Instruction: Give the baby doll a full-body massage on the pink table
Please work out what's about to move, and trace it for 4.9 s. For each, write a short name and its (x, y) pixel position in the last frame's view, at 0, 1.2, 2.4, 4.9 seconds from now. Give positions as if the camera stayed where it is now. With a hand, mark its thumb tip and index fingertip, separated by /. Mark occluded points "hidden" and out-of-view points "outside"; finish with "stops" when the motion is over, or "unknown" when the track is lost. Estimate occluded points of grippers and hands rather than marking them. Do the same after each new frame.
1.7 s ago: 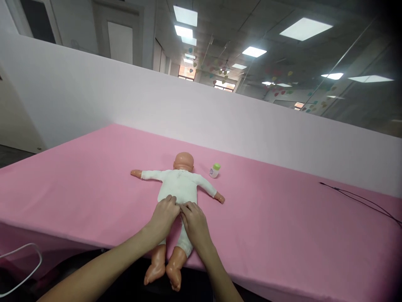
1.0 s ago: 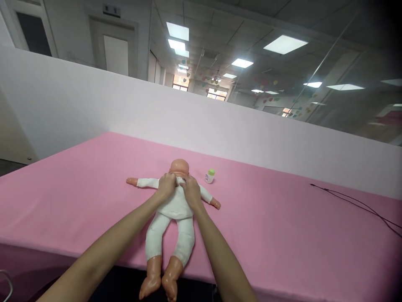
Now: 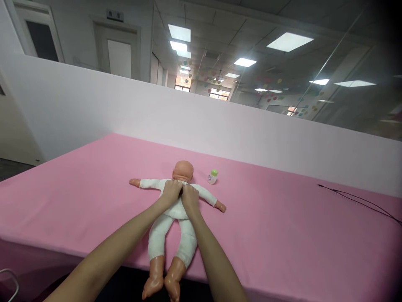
right hand: (186, 189)/(182, 193) (185, 200)/(181, 205) (186, 181)/(185, 180) (182, 200)/(178, 205)

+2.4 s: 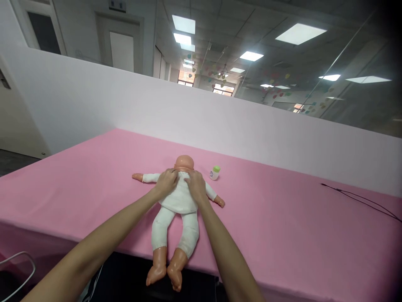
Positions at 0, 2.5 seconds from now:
left hand: (177, 177)/(177, 178) (177, 194)/(177, 200)
right hand: (188, 177)/(187, 176) (184, 196)/(180, 201)

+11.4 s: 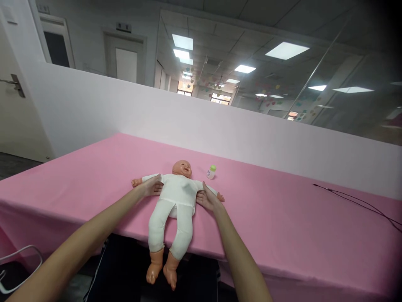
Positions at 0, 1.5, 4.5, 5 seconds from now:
right hand: (201, 181)/(195, 189) (214, 166)/(211, 165) (188, 157)/(187, 159) (190, 157)/(187, 160)

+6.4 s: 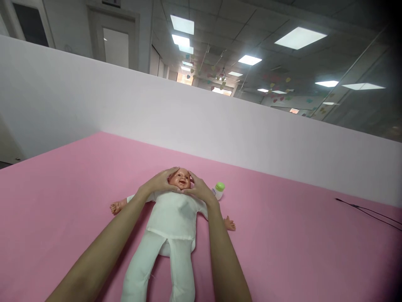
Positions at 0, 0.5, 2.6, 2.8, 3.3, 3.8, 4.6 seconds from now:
left hand: (180, 190)/(180, 167) (180, 185)/(180, 168) (130, 187)/(127, 187) (136, 186)/(135, 189) (159, 219)/(167, 216) (129, 183)/(128, 187) (148, 196)/(149, 193)
right hand: (181, 191)/(184, 170) (184, 191)/(186, 171) (219, 207)/(223, 213) (220, 205)/(219, 209) (186, 225)/(178, 221) (226, 205)/(226, 210) (206, 207)/(210, 202)

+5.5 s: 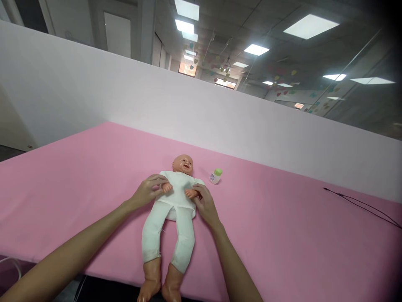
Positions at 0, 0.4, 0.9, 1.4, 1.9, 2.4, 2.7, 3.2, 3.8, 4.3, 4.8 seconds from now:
left hand: (166, 187)/(169, 183) (141, 164)/(140, 168) (167, 191)/(172, 191) (144, 165)/(143, 169) (168, 188)/(172, 186) (153, 169)/(152, 170) (146, 166)/(146, 168) (167, 189)/(170, 188) (156, 172)/(156, 170) (164, 184)/(167, 178) (136, 168)/(136, 167)
right hand: (195, 194)/(192, 189) (218, 185)/(220, 192) (190, 198)/(186, 195) (216, 184)/(217, 187) (193, 195)/(193, 190) (218, 184)/(219, 187) (218, 183)/(219, 182) (191, 197)/(192, 191) (214, 183)/(216, 181) (195, 193)/(197, 188) (220, 190)/(223, 193)

